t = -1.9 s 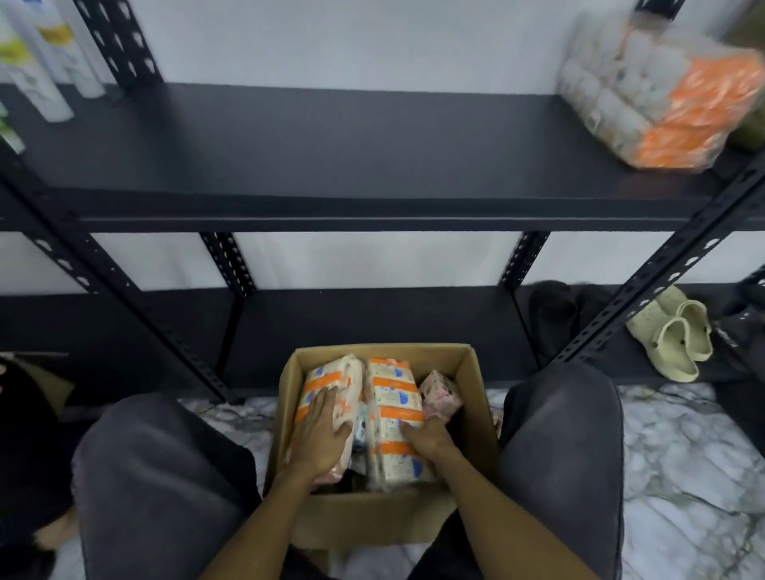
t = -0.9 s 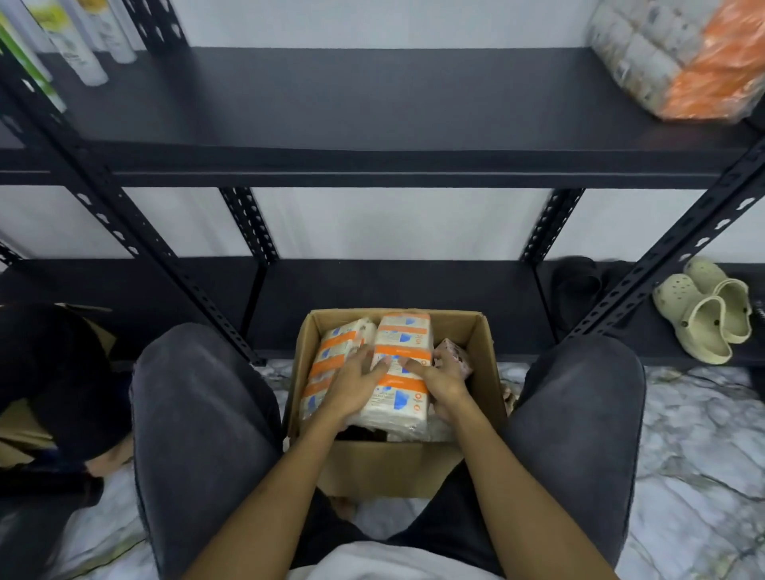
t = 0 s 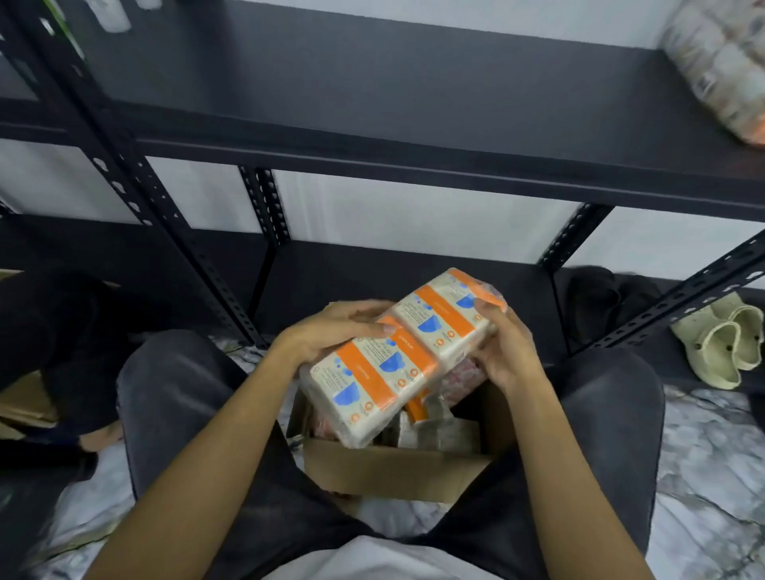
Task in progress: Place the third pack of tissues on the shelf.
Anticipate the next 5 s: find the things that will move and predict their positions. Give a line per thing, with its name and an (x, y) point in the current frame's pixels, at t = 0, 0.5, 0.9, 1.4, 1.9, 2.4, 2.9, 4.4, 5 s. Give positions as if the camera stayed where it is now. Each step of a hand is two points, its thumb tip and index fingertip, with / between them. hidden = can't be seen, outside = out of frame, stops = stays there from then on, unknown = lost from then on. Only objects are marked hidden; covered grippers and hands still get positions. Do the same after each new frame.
long orange-and-white tissue multipack: (404, 355) (405, 321) (427, 270) (491, 72) (479, 73) (478, 86) (474, 106) (478, 91) (545, 89)
left hand: (392, 332)/(397, 311) (351, 298)/(350, 305) (344, 232)/(337, 211) (399, 24)/outside (460, 38)/(438, 27) (473, 15)/(457, 21) outside/(469, 41) (432, 7)/(477, 34) (542, 5)/(546, 31)
right hand: (471, 307)/(472, 305) (486, 316)/(490, 310) (536, 283)/(525, 268) (591, 50)/(587, 77) (547, 46)/(555, 123) (506, 51)/(495, 38) (543, 18)/(536, 36) (463, 40)/(474, 26) (580, 55)/(563, 52)

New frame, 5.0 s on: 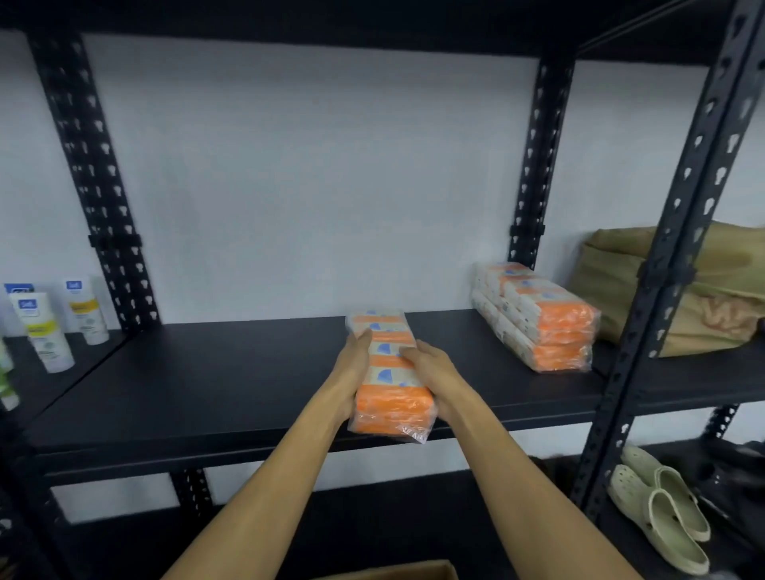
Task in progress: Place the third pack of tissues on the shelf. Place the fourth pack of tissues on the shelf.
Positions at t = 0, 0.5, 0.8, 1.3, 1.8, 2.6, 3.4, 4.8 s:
long orange-and-white tissue multipack: (388, 372) (519, 274) (535, 273) (535, 274) (542, 272) (545, 266) (551, 271) (524, 270)
left hand: (368, 331)/(379, 337) (497, 232)/(505, 244) (513, 248)/(531, 256) (519, 249)/(528, 257) (533, 258)/(522, 257) (531, 247)/(505, 255) (529, 261)/(503, 272) outside
right hand: (401, 352)/(393, 349) (536, 254)/(529, 255) (547, 253)/(542, 259) (581, 257)/(579, 263) (585, 268)/(575, 269) (607, 267)/(597, 268) (595, 308)/(601, 305) outside

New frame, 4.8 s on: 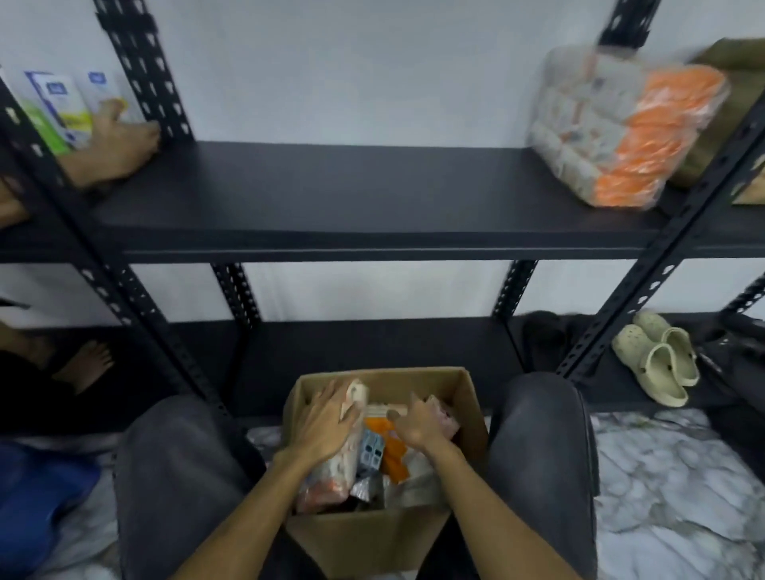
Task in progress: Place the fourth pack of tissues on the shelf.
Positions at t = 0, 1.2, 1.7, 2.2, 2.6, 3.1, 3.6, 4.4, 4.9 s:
long orange-and-white tissue multipack: (336, 448) (366, 413) (389, 335) (398, 163) (403, 179) (405, 175) (409, 175) (412, 191) (399, 183)
left hand: (357, 402)/(349, 376) (346, 395)/(355, 406) (358, 335)/(368, 334) (379, 158)/(381, 156) (387, 162)/(383, 169) (392, 160)/(390, 149) (393, 155)/(391, 140) (394, 136)/(379, 109) (403, 133)/(404, 143)
right hand: (390, 414)/(404, 402) (397, 404)/(393, 399) (388, 344)/(409, 325) (417, 139)/(419, 143) (408, 157)/(411, 151) (405, 160)/(410, 143) (410, 162)/(413, 145) (421, 137)/(429, 128) (400, 168)/(403, 158)

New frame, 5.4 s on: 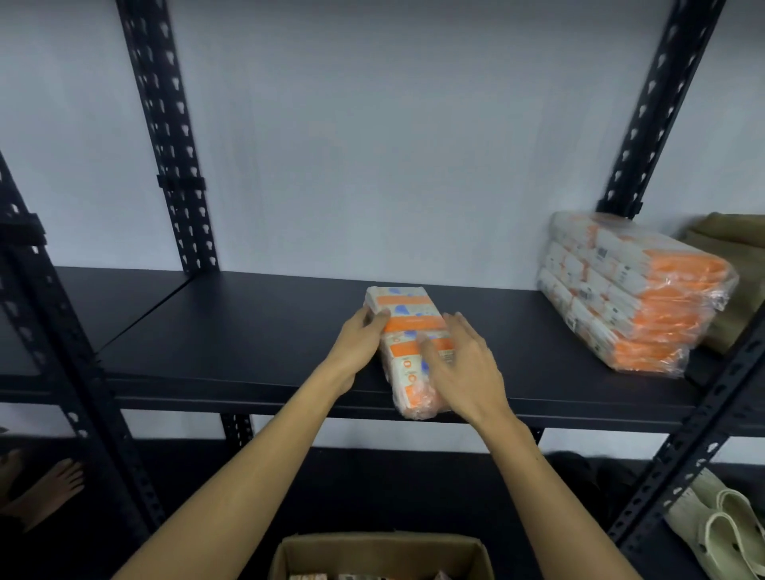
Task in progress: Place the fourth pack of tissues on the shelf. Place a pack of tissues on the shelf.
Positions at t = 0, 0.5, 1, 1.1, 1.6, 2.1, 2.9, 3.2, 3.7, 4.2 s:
long orange-and-white tissue multipack: (409, 347) (467, 327) (597, 215) (616, 197) (632, 218) (636, 218) (633, 211) (622, 221) stops
left hand: (386, 310)/(389, 306) (465, 284)/(440, 274) (609, 174)/(571, 185) (627, 160)/(601, 174) (624, 185)/(639, 204) (638, 180)/(635, 209) (607, 194)/(594, 216) (533, 268)/(514, 291) (376, 360)/(369, 340) (338, 482)/(334, 424)
right hand: (425, 334)/(439, 316) (490, 326)/(492, 304) (684, 220)/(671, 213) (710, 193)/(696, 192) (722, 191)/(695, 221) (743, 187)/(704, 217) (657, 218)/(693, 204) (651, 232)/(704, 200) (423, 359)/(436, 342) (399, 447)/(406, 429)

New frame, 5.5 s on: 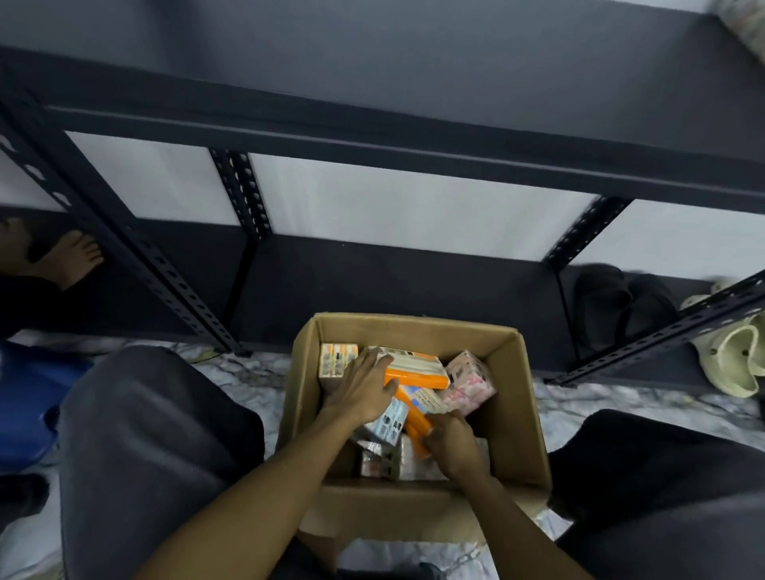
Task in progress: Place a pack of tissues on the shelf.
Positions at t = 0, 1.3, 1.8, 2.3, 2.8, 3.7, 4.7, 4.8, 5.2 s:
flat facial tissue pack with orange stripe: (410, 368) (466, 394) (447, 349) (593, 107) (522, 52) (516, 70) (499, 75) (474, 73) (422, 42)
left hand: (395, 377)/(389, 351) (442, 381)/(466, 349) (439, 337)/(438, 326) (483, 92)/(461, 64) (453, 22)/outside (498, 30)/(489, 14) (453, 48)/(444, 8) (432, 43)/(427, 8) outside
right hand: (428, 436)/(427, 427) (474, 392)/(476, 372) (502, 318)/(513, 293) (677, 93)/(655, 105) (581, 42)/(598, 74) (560, 43)/(552, 27) (562, 51)/(553, 30) (531, 42)/(520, 14) (381, 30)/(376, 1)

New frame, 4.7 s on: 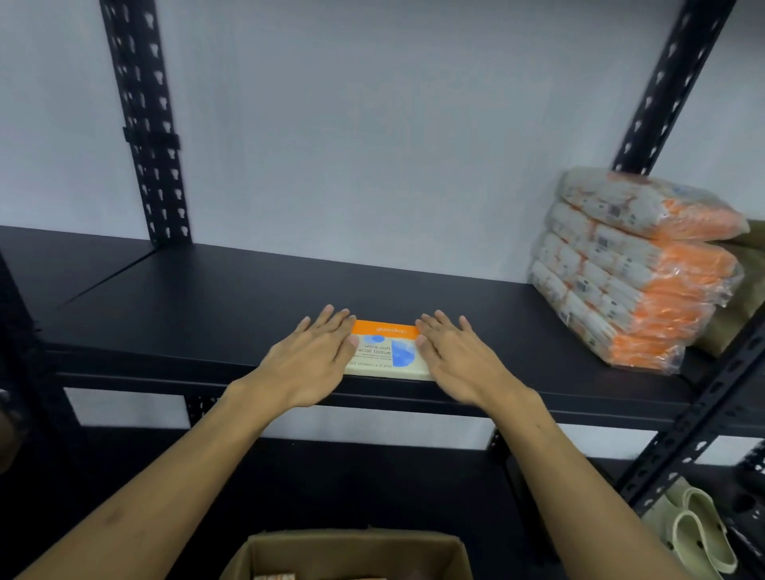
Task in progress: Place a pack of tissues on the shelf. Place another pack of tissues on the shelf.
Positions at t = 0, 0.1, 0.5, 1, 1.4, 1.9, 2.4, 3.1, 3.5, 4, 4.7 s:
flat facial tissue pack with orange stripe: (386, 348) (370, 348) (347, 331) (293, 288) (231, 259) (217, 254) (206, 252) (214, 253) stops
left hand: (353, 338)/(351, 310) (341, 335)/(342, 309) (220, 300)/(216, 282) (178, 291)/(157, 270) (182, 290)/(160, 266) (181, 288)/(160, 265) (184, 286)/(162, 267) (184, 293)/(158, 284) (203, 371)/(194, 335) outside/(290, 538) outside
right hand: (421, 336)/(420, 318) (398, 336)/(395, 314) (310, 327)/(311, 304) (252, 278)/(256, 264) (176, 253)/(196, 239) (161, 248)/(192, 238) (202, 223)/(225, 229) (262, 319)/(275, 323) (254, 420)/(279, 369) outside outside

